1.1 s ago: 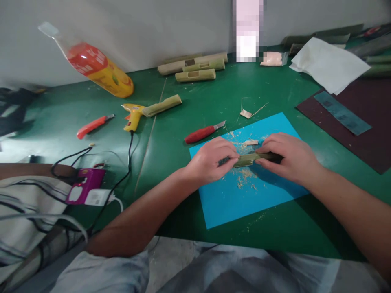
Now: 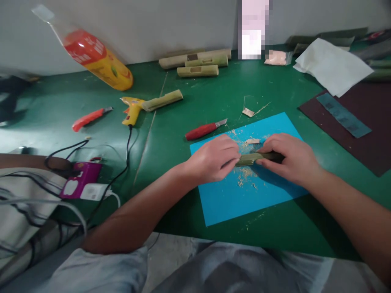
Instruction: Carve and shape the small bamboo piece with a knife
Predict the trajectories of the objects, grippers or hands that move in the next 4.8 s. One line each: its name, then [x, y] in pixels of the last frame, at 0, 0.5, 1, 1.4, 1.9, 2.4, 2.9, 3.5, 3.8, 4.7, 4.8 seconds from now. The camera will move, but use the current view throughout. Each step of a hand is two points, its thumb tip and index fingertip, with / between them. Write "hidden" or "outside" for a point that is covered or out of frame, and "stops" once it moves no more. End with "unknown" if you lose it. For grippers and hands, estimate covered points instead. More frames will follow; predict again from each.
left hand: [236, 159]/[235, 165] [233, 160]/[234, 165] [234, 160]/[234, 163] [235, 162]/[234, 166] [236, 163]/[236, 167] [230, 162]/[228, 168] [234, 163]/[233, 168] [235, 168]/[237, 171] [237, 170]/[236, 174] [240, 168]/[237, 172] [241, 169]/[236, 173]

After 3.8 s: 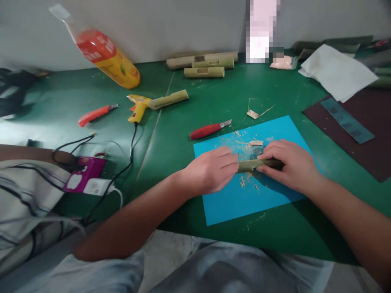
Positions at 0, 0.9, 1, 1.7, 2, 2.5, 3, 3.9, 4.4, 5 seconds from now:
left hand: [242, 169]/[240, 173] [245, 167]/[241, 171] [245, 168]/[241, 172] [247, 167]/[245, 170] [241, 165]/[242, 167] [247, 165]/[246, 168] [249, 162]/[247, 168] [241, 168]/[237, 172] [239, 168]/[238, 172] [236, 166]/[235, 170]

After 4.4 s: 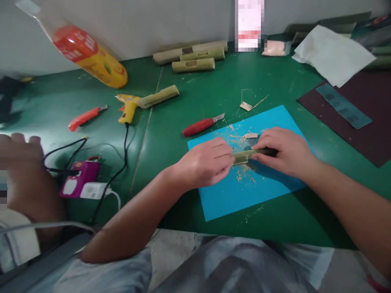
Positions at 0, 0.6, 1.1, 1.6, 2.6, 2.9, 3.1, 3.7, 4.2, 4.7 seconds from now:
short green bamboo tube with a carved slot: [248, 155] [248, 154] [248, 154] [248, 155] [246, 155] [247, 156] [249, 154] [248, 155] [252, 153] [260, 140]
left hand: [233, 163]/[231, 167] [229, 161]/[229, 165] [238, 161]/[236, 166] [237, 163]/[235, 166] [238, 164]/[237, 166] [235, 165]/[237, 165] [238, 166]/[240, 165] [233, 166]/[234, 166] [242, 160]/[242, 157] [240, 130]/[241, 123]
right hand: [252, 155]/[254, 154] [251, 154]/[254, 154] [249, 156]/[255, 155] [250, 156]/[254, 155] [250, 154]/[255, 155] [250, 155]/[254, 154] [250, 154]/[254, 154] [250, 153]/[255, 153] [257, 152]/[261, 153] [266, 140]/[269, 142]

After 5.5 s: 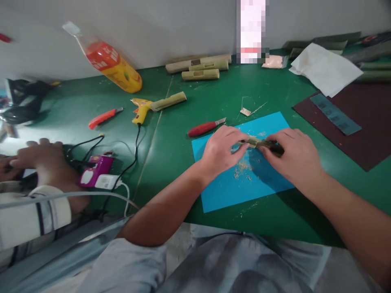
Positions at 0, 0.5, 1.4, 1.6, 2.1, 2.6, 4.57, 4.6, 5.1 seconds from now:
short green bamboo tube with a carved slot: [259, 144] [259, 144] [255, 148] [255, 148] [255, 149] [263, 158] stops
left hand: [247, 142]/[248, 141] [246, 142]/[246, 142] [241, 136]/[241, 136] [246, 139]/[243, 144] [246, 140]/[244, 145] [224, 125]/[227, 122] [233, 132]/[233, 135] stops
right hand: [263, 147]/[266, 144] [264, 146]/[265, 146] [257, 154]/[262, 157] [257, 154]/[262, 158] [256, 154]/[261, 156] [317, 107]/[334, 102] [324, 119]/[342, 103] [323, 119]/[341, 103] [329, 114]/[345, 103]

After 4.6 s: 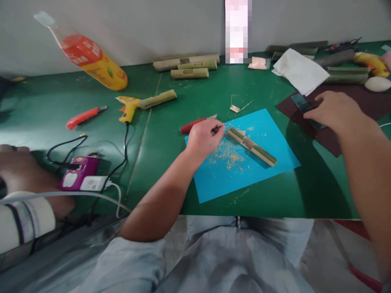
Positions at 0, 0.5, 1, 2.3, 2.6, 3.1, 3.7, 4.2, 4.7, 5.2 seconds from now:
sandpaper strip, maroon with blue backing: [310, 112] [310, 107] [248, 122] [236, 149] [243, 149] [243, 147] [244, 151] [246, 154] [241, 146] [241, 149]
left hand: [224, 127]/[224, 130] [224, 127]/[224, 130] [220, 116]/[220, 114] [230, 132]/[236, 131] [231, 134]/[237, 130] [240, 133]/[234, 133] [242, 136]/[233, 138] [242, 138]/[231, 144] [232, 128]/[225, 137] [233, 130]/[230, 137]
right hand: [301, 115]/[315, 100] [306, 110]/[317, 100] [240, 131]/[243, 134] [237, 125]/[240, 133] [238, 134]/[238, 128] [236, 139]/[236, 126] [238, 132]/[238, 134] [239, 133]/[242, 138] [236, 136]/[239, 139] [235, 139]/[237, 144]

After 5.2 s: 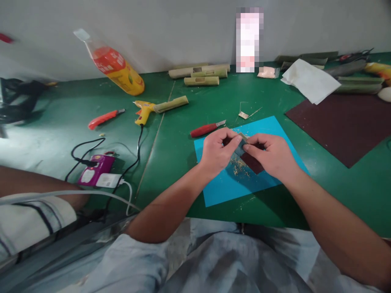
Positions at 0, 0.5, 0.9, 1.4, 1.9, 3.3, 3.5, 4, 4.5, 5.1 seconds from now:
sandpaper strip, maroon with blue backing: [249, 156] [251, 155] [253, 153] [251, 157] [249, 158] [248, 141] [249, 144] stops
left hand: [242, 137]/[238, 144] [242, 136]/[232, 149] [241, 136]/[232, 149] [242, 139]/[237, 147] [243, 139]/[238, 146] [243, 135]/[235, 124] [244, 136]/[240, 131] [244, 138]/[242, 138] [235, 126]/[239, 135] [236, 123]/[243, 143]
right hand: [243, 145]/[245, 150] [245, 143]/[247, 146] [248, 140]/[250, 144] [245, 146]/[246, 150] [244, 147]/[244, 151] [250, 142]/[246, 140] [250, 141]/[246, 139] [250, 140]/[250, 140] [251, 139]/[251, 142] [253, 138]/[253, 140]

